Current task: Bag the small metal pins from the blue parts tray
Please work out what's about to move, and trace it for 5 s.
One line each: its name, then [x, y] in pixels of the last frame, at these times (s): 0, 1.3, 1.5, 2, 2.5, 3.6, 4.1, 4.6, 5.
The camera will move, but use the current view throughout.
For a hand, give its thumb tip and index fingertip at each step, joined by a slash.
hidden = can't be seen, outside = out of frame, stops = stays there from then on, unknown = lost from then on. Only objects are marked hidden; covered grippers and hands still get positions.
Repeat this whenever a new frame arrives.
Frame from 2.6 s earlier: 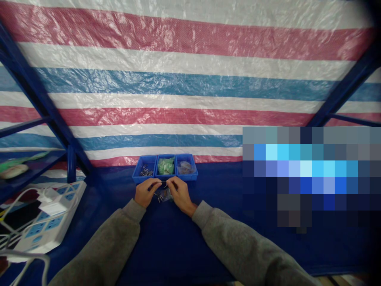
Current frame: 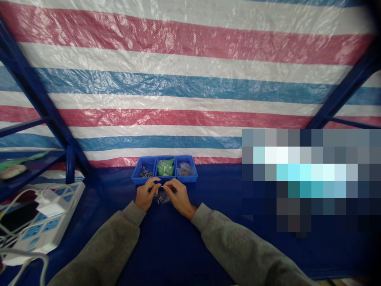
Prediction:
left hand: [159, 185]/[160, 180] [157, 184]/[158, 184] [158, 184]/[159, 185] [159, 184]/[159, 178] [159, 185]/[158, 178] [150, 180]/[152, 174] [152, 178]/[155, 175] [155, 182]/[159, 179] [160, 198]/[158, 193]
right hand: [166, 186]/[164, 188] [171, 182]/[166, 190] [172, 182]/[166, 190] [172, 182]/[167, 187] [165, 188]/[163, 191] [168, 184]/[164, 188] [163, 193]/[163, 194] [159, 201]/[163, 197] [166, 193]/[167, 193]

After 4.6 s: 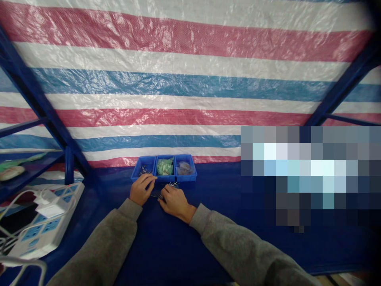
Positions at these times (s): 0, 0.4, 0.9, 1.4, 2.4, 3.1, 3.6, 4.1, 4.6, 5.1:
left hand: [154, 182]/[158, 179] [160, 197]/[158, 193] [162, 189]/[163, 186] [159, 186]/[161, 186] [161, 187]/[161, 190] stops
right hand: [159, 200]/[163, 196] [166, 192]/[167, 192] [170, 186]/[170, 188] [167, 185]/[166, 185] [169, 183]/[167, 190] [167, 184]/[166, 193] [168, 184]/[166, 188] [169, 184]/[168, 186] [169, 183]/[169, 187] [168, 184]/[166, 185]

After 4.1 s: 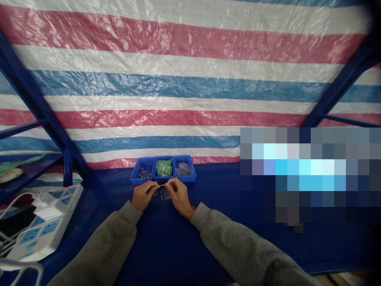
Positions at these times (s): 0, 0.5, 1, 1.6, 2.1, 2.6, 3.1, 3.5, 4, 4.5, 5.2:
left hand: [159, 187]/[159, 188] [160, 188]/[159, 188] [158, 187]/[159, 190] [160, 190]/[160, 190] [156, 184]/[156, 185] [159, 187]/[158, 183] [159, 187]/[158, 183] [157, 185]/[158, 185] [159, 187]/[159, 187] [155, 184]/[158, 181] [155, 184]/[157, 178]

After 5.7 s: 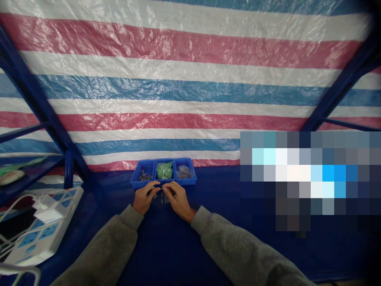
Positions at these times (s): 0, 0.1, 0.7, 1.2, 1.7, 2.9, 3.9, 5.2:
left hand: [158, 188]/[159, 183] [158, 188]/[159, 183] [157, 187]/[157, 193] [159, 190]/[159, 193] [155, 187]/[156, 188] [157, 187]/[158, 185] [160, 190]/[161, 189] [158, 188]/[160, 185]

